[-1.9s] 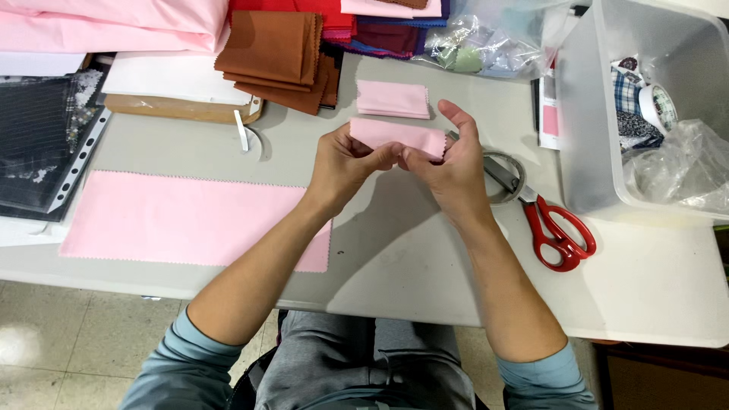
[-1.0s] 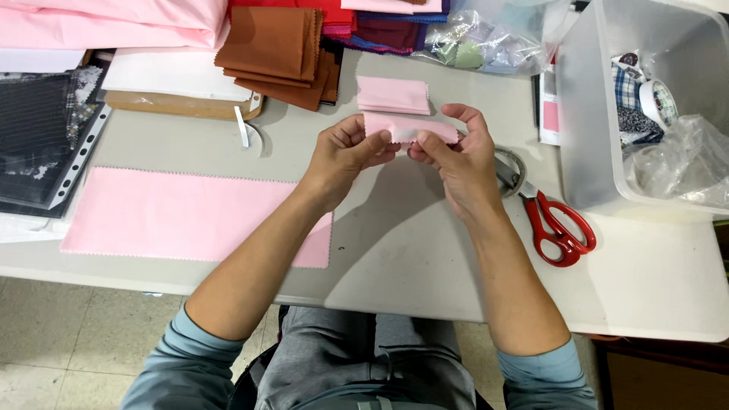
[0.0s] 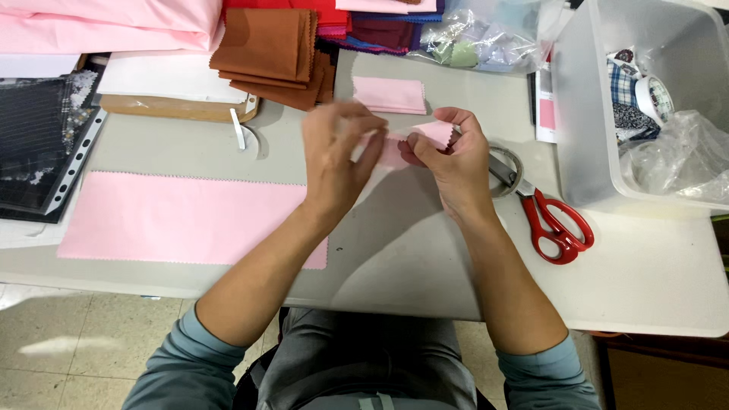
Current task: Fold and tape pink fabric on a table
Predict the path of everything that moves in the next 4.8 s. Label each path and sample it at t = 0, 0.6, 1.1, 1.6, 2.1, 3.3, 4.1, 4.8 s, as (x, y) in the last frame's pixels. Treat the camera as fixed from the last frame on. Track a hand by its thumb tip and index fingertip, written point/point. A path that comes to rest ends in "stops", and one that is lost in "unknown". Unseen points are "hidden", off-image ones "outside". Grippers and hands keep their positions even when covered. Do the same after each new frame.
left hand: (381, 126)/(385, 123) (393, 142)/(395, 138) (393, 141)/(397, 137) (390, 141)/(394, 139) (386, 141)/(388, 141) (388, 145)/(389, 143) (389, 145)/(390, 141) (384, 151)/(388, 147)
right hand: (411, 139)/(435, 117) (405, 142)/(433, 117) (406, 144)/(435, 117) (402, 148)/(428, 121) (401, 146)/(426, 125) (399, 151)/(419, 127) (401, 148)/(424, 124) (397, 151)/(419, 132)

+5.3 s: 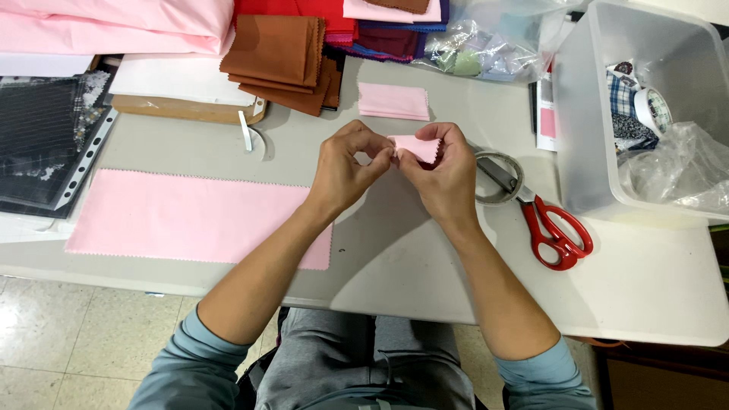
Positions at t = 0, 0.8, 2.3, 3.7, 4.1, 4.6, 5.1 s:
small pink fabric swatch with zigzag edges: (410, 148) (407, 143) (400, 139) (378, 139) stops
right hand: (405, 154)/(423, 138) (405, 149)/(413, 136) (409, 150)/(414, 140) (397, 151)/(398, 152) stops

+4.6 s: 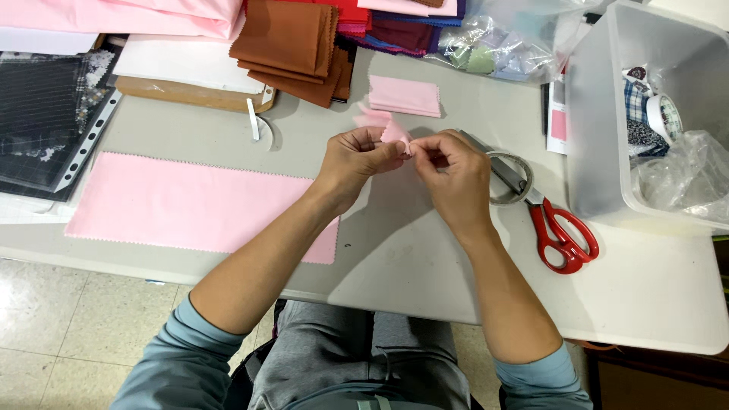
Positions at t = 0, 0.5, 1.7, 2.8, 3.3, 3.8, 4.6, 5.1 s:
small pink fabric swatch with zigzag edges: (393, 134) (396, 134) (398, 168) (386, 158) (392, 170) (391, 170) (400, 169) (400, 167)
left hand: (409, 145)/(403, 142) (409, 144)/(405, 140) (396, 228)/(392, 204) (431, 246)/(411, 208) (382, 202)/(385, 197) (388, 213)/(392, 196) (376, 190)/(382, 185) (375, 194)/(384, 189)
right hand: (413, 147)/(414, 150) (414, 142)/(415, 147) (406, 194)/(403, 196) (369, 184)/(375, 193) (378, 180)/(380, 174) (376, 185)/(375, 181) (412, 175)/(411, 173) (405, 187)/(394, 192)

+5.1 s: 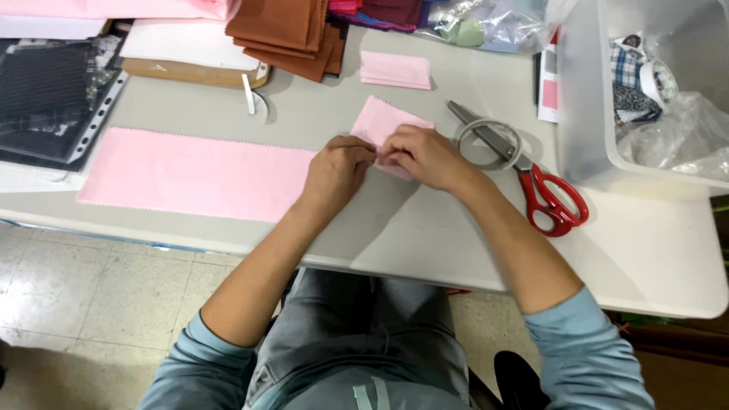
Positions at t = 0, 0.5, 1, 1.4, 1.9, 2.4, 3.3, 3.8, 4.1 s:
left hand: (365, 162)/(373, 157) (366, 164)/(373, 159) (377, 158)/(380, 154) (380, 158)/(382, 155) (380, 158)/(388, 156) (377, 160)/(387, 158) stops
right hand: (392, 154)/(383, 159) (397, 157)/(394, 163) (396, 166)/(392, 162) (397, 166)/(396, 164) stops

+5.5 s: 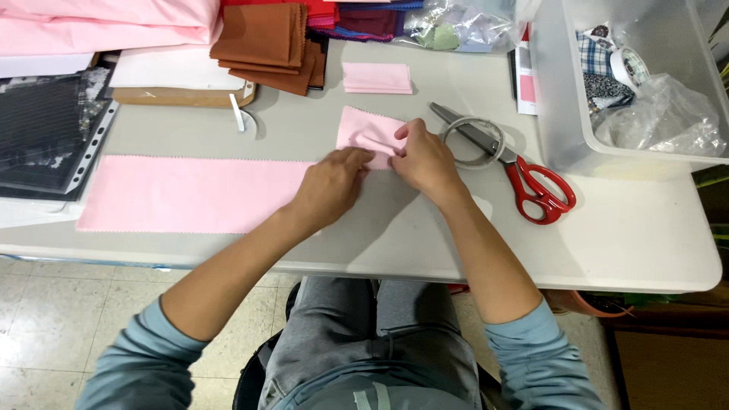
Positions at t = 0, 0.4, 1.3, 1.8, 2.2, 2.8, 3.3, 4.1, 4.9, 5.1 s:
small pink fabric swatch with zigzag edges: (372, 137) (372, 137) (406, 88) (403, 101) (397, 102) (397, 101) (395, 100) (391, 90) (401, 97) (399, 99)
left hand: (360, 170)/(367, 161) (362, 165)/(365, 161) (389, 108)/(387, 107) (390, 103)/(388, 105) (390, 106)/(387, 106) (394, 108)/(390, 107) (395, 109)/(391, 104) (395, 105)/(396, 99) (391, 109)/(390, 102) (391, 108)/(390, 103)
right hand: (396, 157)/(404, 136) (380, 157)/(395, 133) (395, 102)/(417, 82) (392, 103)/(416, 83) (392, 106)/(415, 90) (390, 112)/(418, 91) (393, 116)/(423, 92) (400, 113)/(431, 89) (396, 112)/(427, 93) (395, 111)/(427, 95)

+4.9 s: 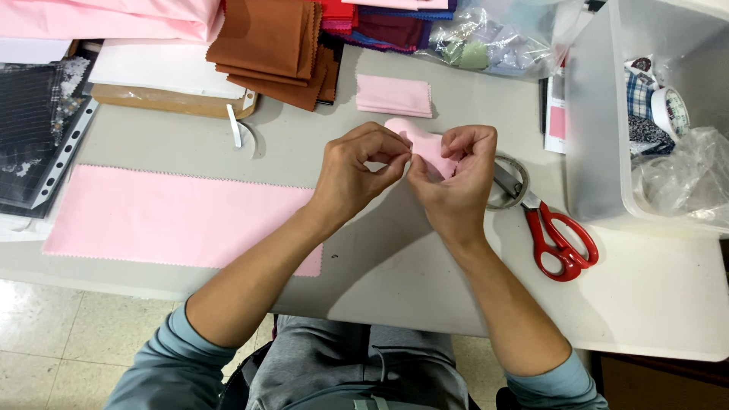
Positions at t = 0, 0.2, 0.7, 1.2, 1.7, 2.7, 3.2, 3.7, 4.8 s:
right hand: (415, 159)/(454, 147) (413, 158)/(454, 149) (408, 159)/(455, 143) (404, 157)/(455, 135) (414, 163)/(455, 139) (414, 161)/(459, 141) (417, 160)/(464, 141) (413, 162)/(457, 141) (421, 156)/(469, 144)

